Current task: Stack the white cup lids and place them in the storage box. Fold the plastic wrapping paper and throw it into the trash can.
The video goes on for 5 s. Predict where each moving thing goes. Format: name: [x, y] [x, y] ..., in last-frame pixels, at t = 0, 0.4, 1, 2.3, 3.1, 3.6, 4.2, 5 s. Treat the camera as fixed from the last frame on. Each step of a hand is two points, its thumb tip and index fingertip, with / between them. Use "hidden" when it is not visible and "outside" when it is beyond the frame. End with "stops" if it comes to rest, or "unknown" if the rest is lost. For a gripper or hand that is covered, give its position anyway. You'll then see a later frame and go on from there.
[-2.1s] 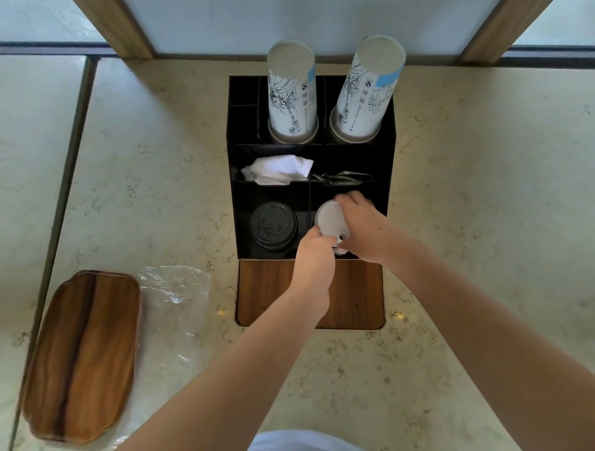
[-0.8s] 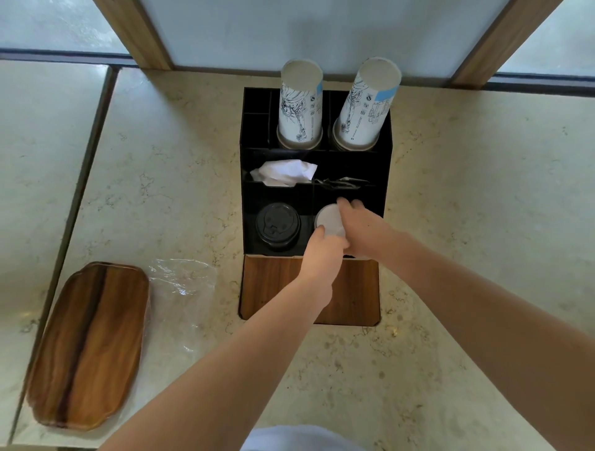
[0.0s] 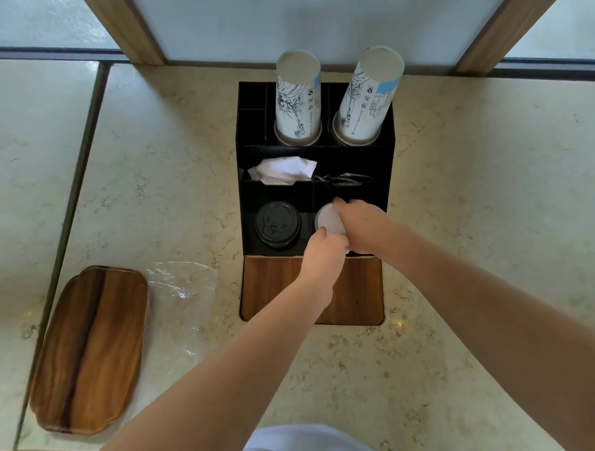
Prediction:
clear plastic wrapper: [175, 333] [175, 333] [175, 333] [272, 393] [309, 347] [280, 384] [281, 392] [283, 374]
left hand: [342, 248]/[328, 237] [342, 241]/[335, 238] [174, 363]/[177, 358] [291, 316]/[276, 330] [299, 264]/[281, 266] [191, 310]/[175, 309] [276, 440]/outside [255, 293]/[254, 281]
right hand: [337, 238]/[337, 203] [336, 241]/[338, 205] [230, 295]/[232, 276] [300, 386]/[328, 321] [317, 429]/[316, 433] [315, 328]/[323, 316] [239, 330]/[229, 301] [295, 306]/[301, 289]

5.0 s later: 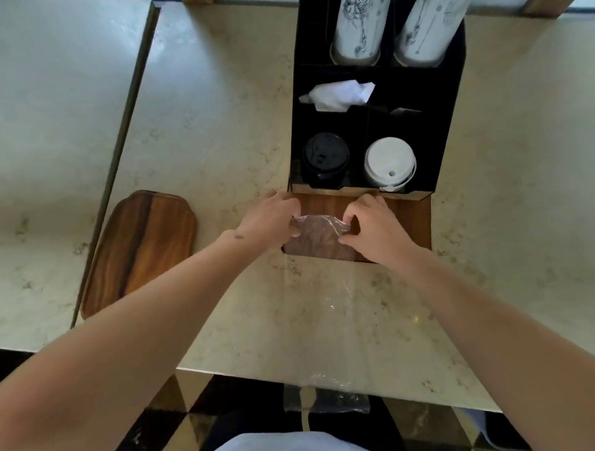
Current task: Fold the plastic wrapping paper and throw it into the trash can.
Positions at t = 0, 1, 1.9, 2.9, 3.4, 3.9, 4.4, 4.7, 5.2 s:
clear plastic wrapper: [324, 307] [344, 314] [340, 320] [337, 320] [337, 323] [337, 324] [338, 325] [337, 331] [338, 334]
left hand: [297, 228]/[297, 217] [313, 241]/[310, 240] [305, 242]/[309, 247] [317, 247]/[314, 237] [312, 241]/[308, 247] [305, 263]/[300, 262] [311, 254]/[310, 250] [302, 256]/[305, 261] [307, 278]/[302, 276]
right hand: [338, 242]/[346, 225] [369, 239]/[366, 234] [368, 240]/[369, 245] [363, 247]/[362, 239] [367, 248]/[372, 255] [368, 263]/[364, 258] [364, 257]/[363, 257] [375, 265]/[373, 272] [370, 277]/[368, 276]

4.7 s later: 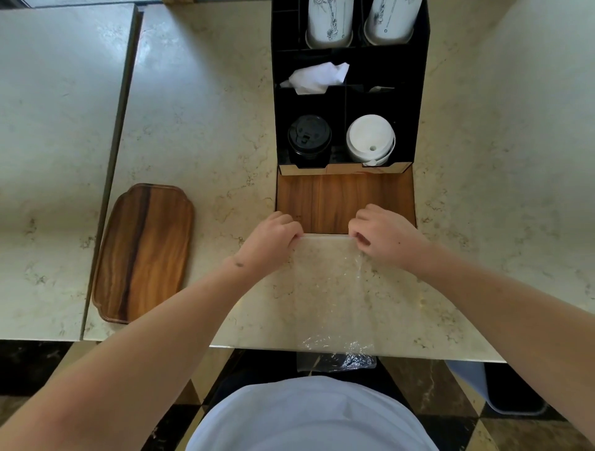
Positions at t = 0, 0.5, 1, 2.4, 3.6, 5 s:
clear plastic wrapper: [332, 299] [333, 300] [332, 300] [331, 304] [331, 309] [331, 315]
left hand: [295, 232]/[297, 237] [300, 251]/[296, 251] [303, 240]/[304, 235] [299, 252]/[301, 254] [303, 261]/[305, 261] [296, 277]/[296, 279]
right hand: [363, 236]/[362, 242] [358, 246]/[358, 246] [352, 242]/[351, 236] [353, 250]/[352, 255] [352, 262]/[353, 263] [357, 275]/[359, 280]

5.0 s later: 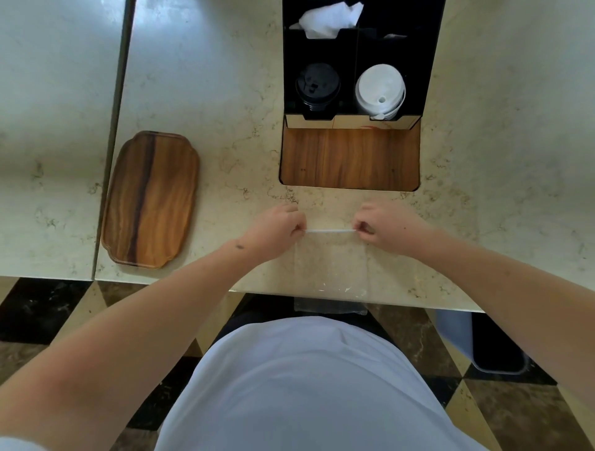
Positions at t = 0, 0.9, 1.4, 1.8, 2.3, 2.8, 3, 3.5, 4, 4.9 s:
left hand: [299, 228]/[299, 230] [307, 232]/[309, 226] [286, 243]/[295, 246] [303, 247]/[298, 246] [294, 237]/[299, 243] [308, 236]/[306, 232] [306, 235]/[307, 235] [291, 247]/[297, 250] [288, 251]/[294, 258] [300, 250]/[304, 249]
right hand: [358, 228]/[360, 233] [350, 239]/[350, 237] [367, 246]/[362, 251] [355, 252]/[355, 251] [359, 238]/[360, 244] [355, 246]/[356, 245] [358, 243]/[356, 244] [364, 250]/[367, 255] [370, 255]/[366, 258] [350, 254]/[348, 255]

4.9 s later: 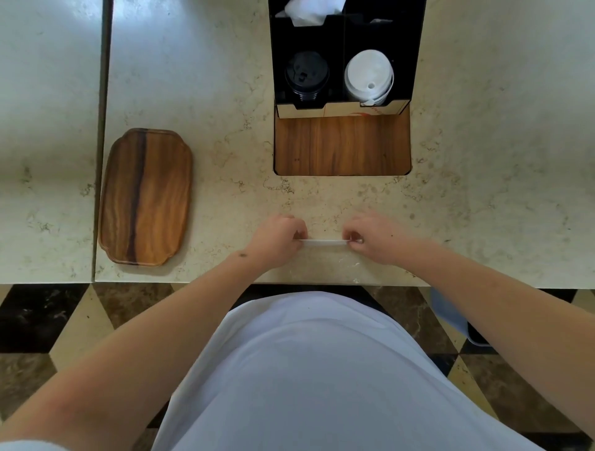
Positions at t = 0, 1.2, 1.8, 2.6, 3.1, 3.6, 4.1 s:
left hand: [299, 239]/[303, 238] [301, 248]/[301, 246] [296, 247]/[297, 251] [297, 250]/[294, 247] [286, 255]/[293, 254] [285, 254]/[293, 252] [308, 252]/[308, 245]
right hand: [348, 240]/[346, 241] [341, 250]/[350, 252] [347, 254]/[349, 256] [341, 257]/[346, 256] [354, 259]/[357, 262] [366, 264]/[344, 255] [316, 257]/[327, 254]

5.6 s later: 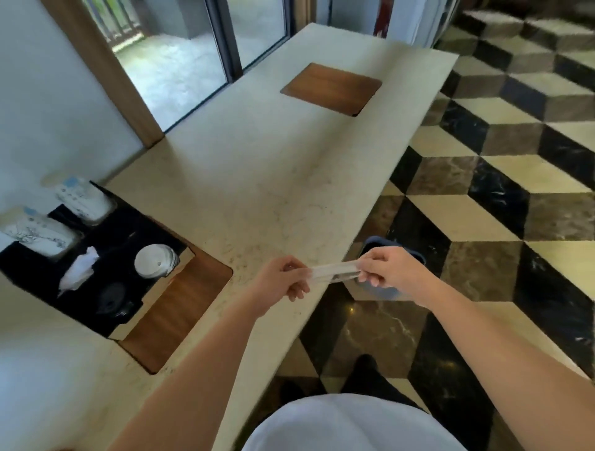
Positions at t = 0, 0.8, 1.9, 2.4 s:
clear plastic wrapper: [334, 272] [488, 203] [386, 246] [390, 233]
left hand: [308, 273]/[309, 274] [434, 194]/[439, 192] [377, 199]/[374, 176] [376, 201]/[376, 176]
right hand: [358, 264]/[354, 267] [521, 214]/[513, 217] [397, 251]/[394, 254] [383, 239]/[388, 239]

